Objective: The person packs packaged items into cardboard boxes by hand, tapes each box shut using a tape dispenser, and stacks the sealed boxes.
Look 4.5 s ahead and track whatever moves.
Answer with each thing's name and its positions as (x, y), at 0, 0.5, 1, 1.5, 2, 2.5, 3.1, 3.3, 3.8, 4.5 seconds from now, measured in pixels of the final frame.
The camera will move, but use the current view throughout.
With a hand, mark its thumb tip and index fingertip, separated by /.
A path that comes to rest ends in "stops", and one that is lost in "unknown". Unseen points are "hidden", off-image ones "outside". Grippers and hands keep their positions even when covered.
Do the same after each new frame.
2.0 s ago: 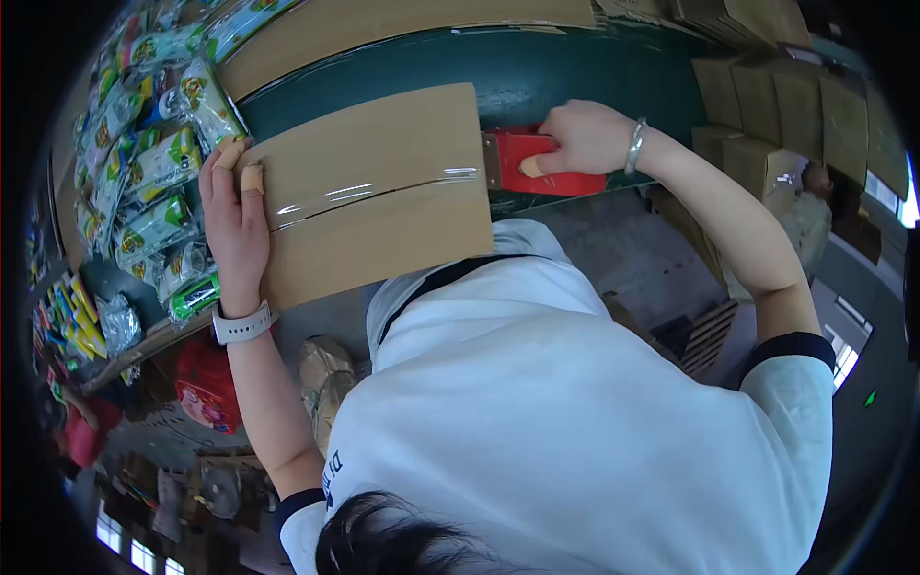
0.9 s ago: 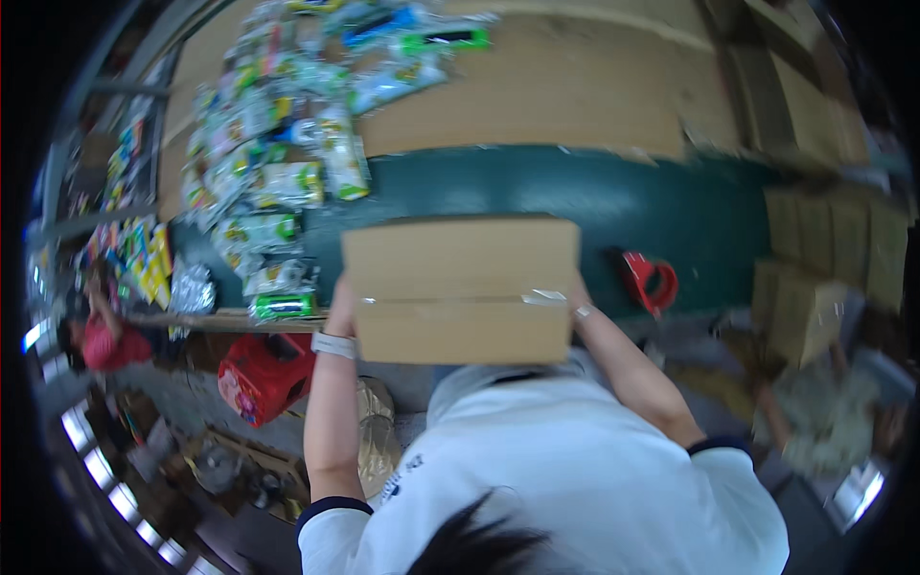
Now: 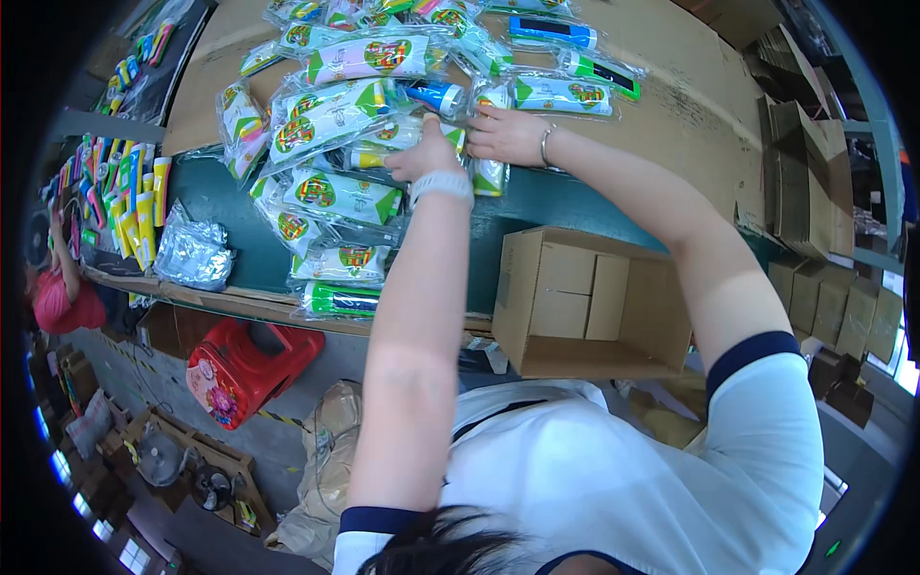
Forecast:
cardboard box: (592, 305) (592, 305) (592, 305) (592, 305) (598, 297) (609, 301) (609, 301) (609, 301) (609, 301) (590, 286)
packaged green flashlight: (490, 147) (581, 294) (503, 268) (515, 274) stops
packaged green flashlight: (402, 139) (448, 205) (450, 243) (637, 236) (526, 272) (538, 275) stops
packaged yellow flashlight: (368, 157) (368, 157) (368, 157) (368, 157) (368, 157) (413, 170) (621, 310) (558, 272) stops
packaged blue flashlight: (561, 95) (561, 95) (561, 95) (561, 95) (561, 95) (574, 98) (479, 255) (475, 267) (458, 252) (591, 285)
left hand: (433, 110)/(401, 137) (427, 208)/(431, 194) (438, 263)/(456, 257) (515, 251)/(526, 237) (513, 305)/(501, 240) (403, 185)/(422, 150) (476, 246)/(490, 215) (481, 255)/(491, 226) (459, 234)/(466, 192) (523, 291)/(502, 236)
right hand: (493, 147)/(469, 145) (556, 290)/(567, 278) (496, 284)/(524, 257) (641, 301)/(632, 238) (522, 261)/(541, 254) (586, 117)/(585, 103) (590, 293)/(604, 283) (545, 242)/(562, 243) (575, 274)/(591, 251) (609, 265)/(592, 250)

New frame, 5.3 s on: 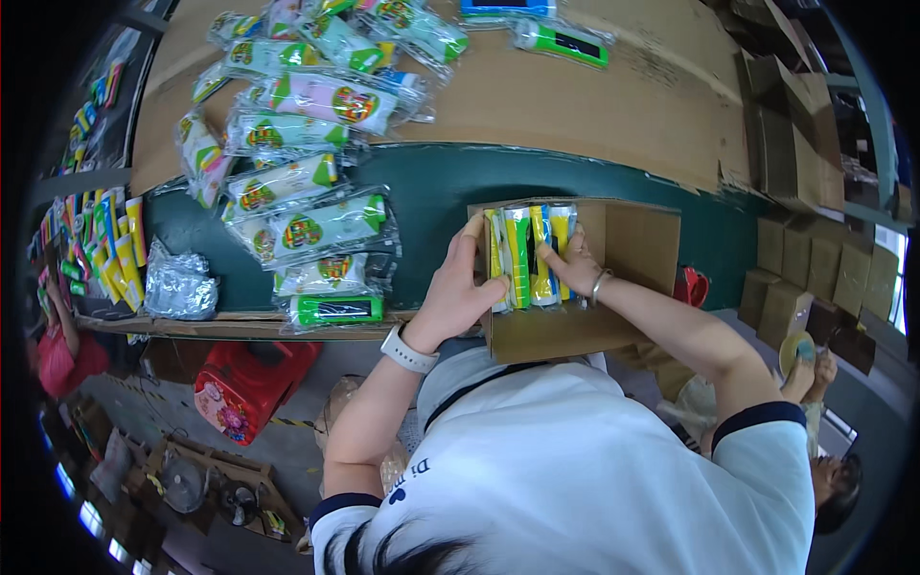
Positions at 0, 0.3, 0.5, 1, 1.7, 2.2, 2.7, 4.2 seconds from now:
packaged blue flashlight: (563, 252) (557, 223) stops
packaged pink and yellow flashlight: (333, 101) (333, 101) (310, 93) (662, 277) (614, 240) (579, 216) stops
packaged blue and green flashlight: (287, 134) (287, 134) (271, 133) (306, 149) (595, 245) (618, 229) (597, 209) (600, 220)
packaged blue flashlight: (319, 229) (319, 229) (319, 229) (319, 229) (319, 229) (319, 229) (319, 229) (292, 121)
packaged yellow and green flashlight: (285, 184) (285, 184) (285, 184) (285, 184) (285, 184) (285, 184) (285, 184) (360, 302)
left hand: (504, 282)/(475, 213) (376, 225)/(361, 191) (298, 140)/(288, 112) (290, 149)/(307, 126) (585, 256)/(617, 248) (621, 249)/(629, 242) (564, 271)/(582, 250) (396, 286)/(382, 257)
right hand: (538, 248)/(572, 228) (532, 238)/(564, 234) (335, 126)/(330, 95) (654, 285)/(653, 248) (619, 244)/(629, 226) (625, 277)/(644, 233) (604, 249)/(612, 211) (331, 179)/(328, 108)

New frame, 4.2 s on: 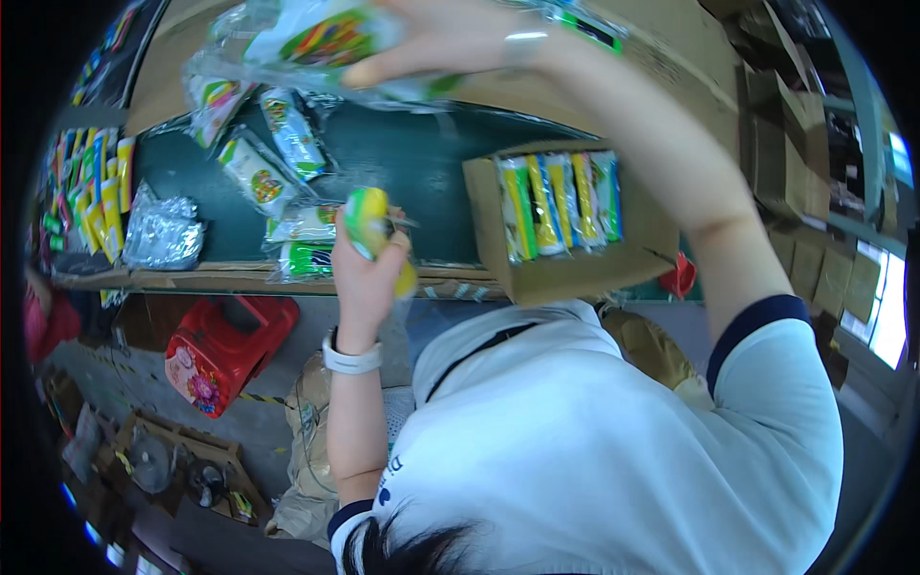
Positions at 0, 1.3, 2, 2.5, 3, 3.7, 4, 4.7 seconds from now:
packaged blue flashlight: (338, 43) (536, 227) stops
packaged yellow and green flashlight: (374, 237) (470, 200) (604, 222) (532, 216) (525, 207) stops
packaged blue and yellow flashlight: (305, 223) (305, 223) (323, 224) (433, 200) (583, 186) (558, 211) (539, 209) (524, 181)
packaged blue and yellow flashlight: (292, 132) (292, 132) (292, 132) (292, 132) (292, 132) (292, 132) (281, 129) (617, 224)
left hand: (406, 231)/(394, 202) (490, 219)/(490, 179) (320, 238)/(324, 200) (408, 217)/(414, 166) (581, 240)/(585, 232) (437, 180)/(426, 139) (300, 122)/(246, 127) (624, 246)/(636, 239)
right hand: (369, 102)/(370, 43) (519, 232)/(517, 207) (589, 230)/(569, 221) (522, 226)/(539, 208) (658, 182)/(638, 170) (533, 208)/(545, 181) (519, 200)/(541, 179) (685, 190)/(672, 168)

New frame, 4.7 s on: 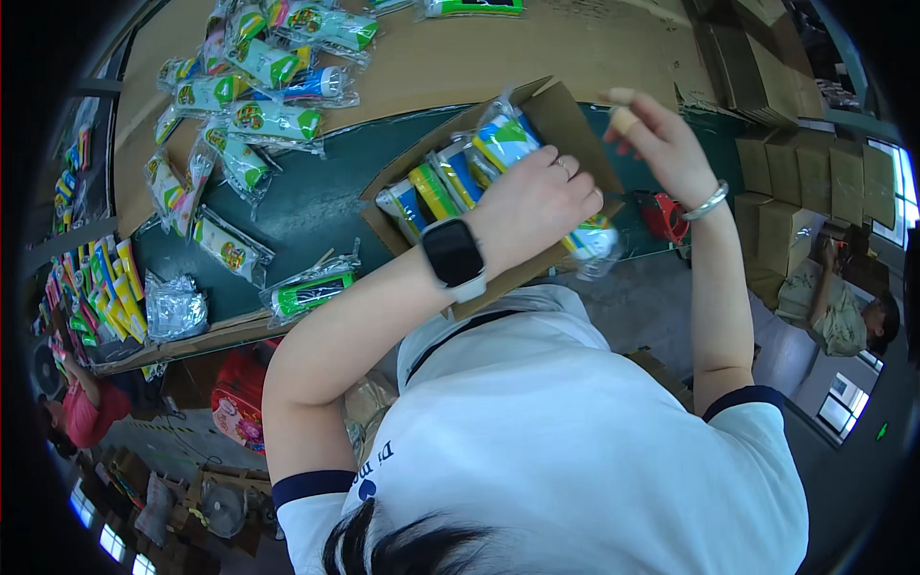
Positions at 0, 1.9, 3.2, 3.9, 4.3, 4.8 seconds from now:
cardboard box: (489, 194) (489, 194) (489, 194) (489, 194) (473, 189) (490, 229)
packaged blue and yellow flashlight: (543, 184) (488, 146) (464, 149) (452, 151) (445, 153) hidden
packaged yellow and green flashlight: (263, 60) (263, 60) (544, 165) (529, 135) (524, 146) hidden
left hand: (564, 204)/(577, 193) (543, 206)/(541, 195) (514, 193)/(522, 171) (509, 154)/(518, 134) (505, 159)/(505, 142) (492, 268)/(514, 221)
right hand: (613, 121)/(597, 102) (542, 133)/(567, 142) (535, 142)/(510, 150) (561, 168)/(542, 150) (525, 107)/(508, 97) (548, 192)/(553, 166)

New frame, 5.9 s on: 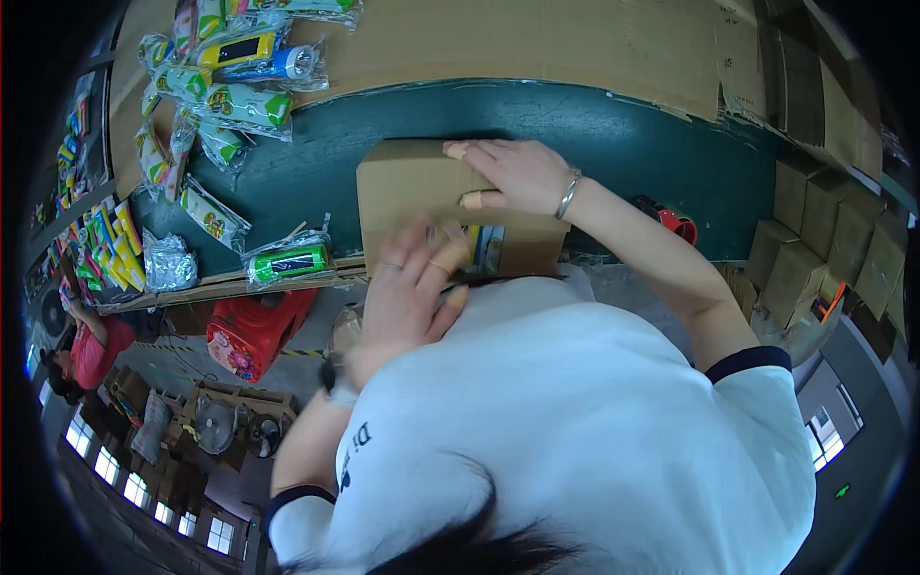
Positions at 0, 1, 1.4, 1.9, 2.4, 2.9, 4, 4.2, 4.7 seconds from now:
cardboard box: (460, 213) (466, 217) (464, 214) (464, 219) (441, 228) (441, 228) (464, 211) (464, 205) (450, 189)
red tape dispenser: (671, 224) (671, 224) (663, 218) (618, 233) (524, 240) (508, 243) (632, 263) (635, 238) (622, 173)
left hand: (466, 288)/(466, 236) (451, 160)/(451, 136) (446, 163)/(444, 142) (448, 162)/(449, 141) (428, 214)/(430, 183) (431, 222)/(438, 209) (379, 154)/(386, 138) (373, 150)/(388, 134) (337, 174)/(362, 156)
right hand: (471, 202)/(451, 152) (502, 200)/(526, 158) (660, 229)/(683, 225) (619, 252)/(614, 224) (535, 254)/(531, 229) (518, 253)/(518, 232) (626, 275)/(656, 258) (628, 246)/(654, 234) (602, 184)/(621, 188)

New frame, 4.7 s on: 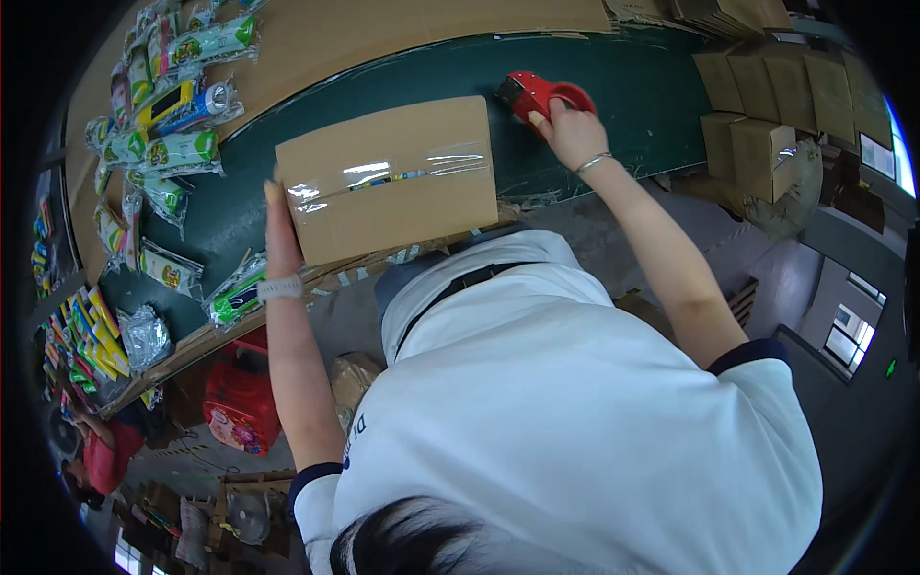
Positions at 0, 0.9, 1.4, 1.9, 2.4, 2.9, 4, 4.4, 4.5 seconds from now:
cardboard box: (388, 178) (682, 167) (752, 157) (784, 166) stops
cardboard box: hidden outside outside outside outside (335, 244) (331, 149) (363, 134) (379, 169)
left hand: (270, 179)/(293, 161) (625, 118)/(632, 128) (748, 127)/(742, 122) (651, 133)/(649, 132) (509, 192)/(500, 181) (130, 310)/(122, 279) (337, 290)/(323, 218) (314, 249)/(312, 215) (305, 228)/(277, 192)
right hand: (530, 120)/(551, 120) (794, 247)/(786, 225) (828, 191)/(816, 180) (856, 217)/(855, 206) outside (498, 255)/(459, 228) (406, 40)/outside (477, 216)/(469, 187) (451, 205)/(448, 193)

